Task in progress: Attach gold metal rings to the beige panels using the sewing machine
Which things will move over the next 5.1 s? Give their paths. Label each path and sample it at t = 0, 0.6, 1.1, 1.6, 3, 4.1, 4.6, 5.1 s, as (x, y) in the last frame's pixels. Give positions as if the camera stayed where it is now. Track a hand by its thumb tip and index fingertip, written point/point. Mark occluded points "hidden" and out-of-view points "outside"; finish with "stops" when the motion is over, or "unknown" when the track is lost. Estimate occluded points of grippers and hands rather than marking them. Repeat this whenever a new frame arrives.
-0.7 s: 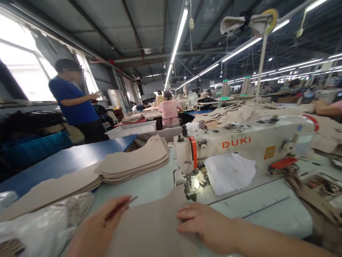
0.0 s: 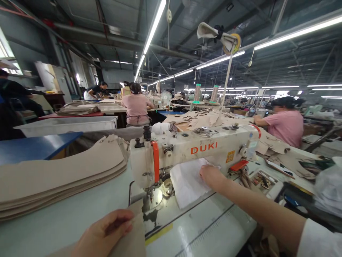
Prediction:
beige fabric panel: (115, 246) outside outside stops
gold metal ring: hidden hidden (142, 224) (142, 226) (134, 235) (138, 235) (136, 230) (138, 229)
short beige fabric tab: hidden hidden (138, 227) (135, 231) (130, 238) (135, 236) (133, 233) (136, 230)
left hand: (131, 224)/(132, 222) (133, 227)/(135, 228) (134, 236)/(136, 233) (136, 233)/(133, 231) (135, 240)/(131, 239) (133, 242)/(128, 236) (132, 234)/(128, 234) (132, 236)/(130, 236)
right hand: (201, 177)/(203, 177) (196, 184)/(192, 186) (141, 228)/(143, 224) (143, 224)/(144, 226) (130, 237)/(136, 236) (142, 234)/(143, 238) (140, 232)/(139, 229) (143, 232)/(139, 237)

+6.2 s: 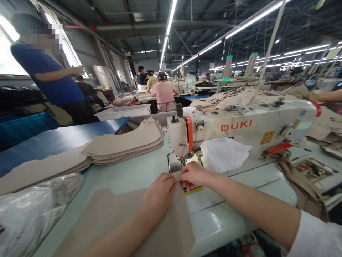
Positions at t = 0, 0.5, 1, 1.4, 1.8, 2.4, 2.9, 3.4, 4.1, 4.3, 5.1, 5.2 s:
beige fabric panel: (134, 218) (132, 219) (133, 219) (133, 216) (135, 216) (136, 216) (134, 217) (134, 216) (147, 193) (146, 193) (144, 200) (144, 200)
left hand: (175, 182)/(178, 188) (176, 182)/(180, 187) (176, 182)/(179, 187) (178, 182)/(179, 187) (178, 181)/(180, 186) (179, 180)/(181, 185) (178, 181)/(181, 185) (180, 181)/(183, 182) (182, 167)/(186, 168) (182, 166)/(185, 168) (184, 173)/(187, 172) (183, 174)/(186, 171)
right hand: (181, 182)/(181, 183) (182, 181)/(182, 183) (193, 203)/(189, 200) (184, 201)/(183, 200) (184, 202)/(183, 201) (184, 202)/(183, 201) (184, 195)/(183, 192) (185, 192)/(184, 190) (189, 177)/(187, 177) (190, 177)/(187, 176) (189, 182)/(187, 181) (190, 182)/(187, 181)

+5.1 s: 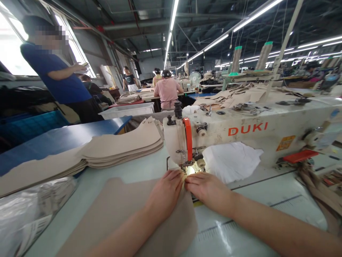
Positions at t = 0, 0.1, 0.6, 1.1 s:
beige fabric panel: (138, 211) (138, 210) (139, 208) (141, 201)

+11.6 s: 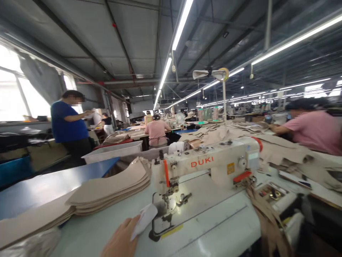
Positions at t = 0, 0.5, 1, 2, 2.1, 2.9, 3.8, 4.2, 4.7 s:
white cloth: (144, 219) (169, 221) (197, 223) (208, 191) (210, 194) (193, 219) (196, 225) (192, 225) (194, 222)

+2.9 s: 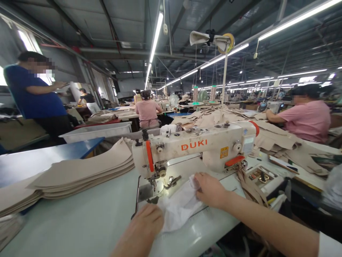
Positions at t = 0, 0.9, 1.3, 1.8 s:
white cloth: (179, 203) (182, 208) (178, 210) (180, 206)
right hand: (200, 191)/(195, 183) (203, 193)/(191, 192) (202, 186)/(202, 190) (201, 175)/(203, 180)

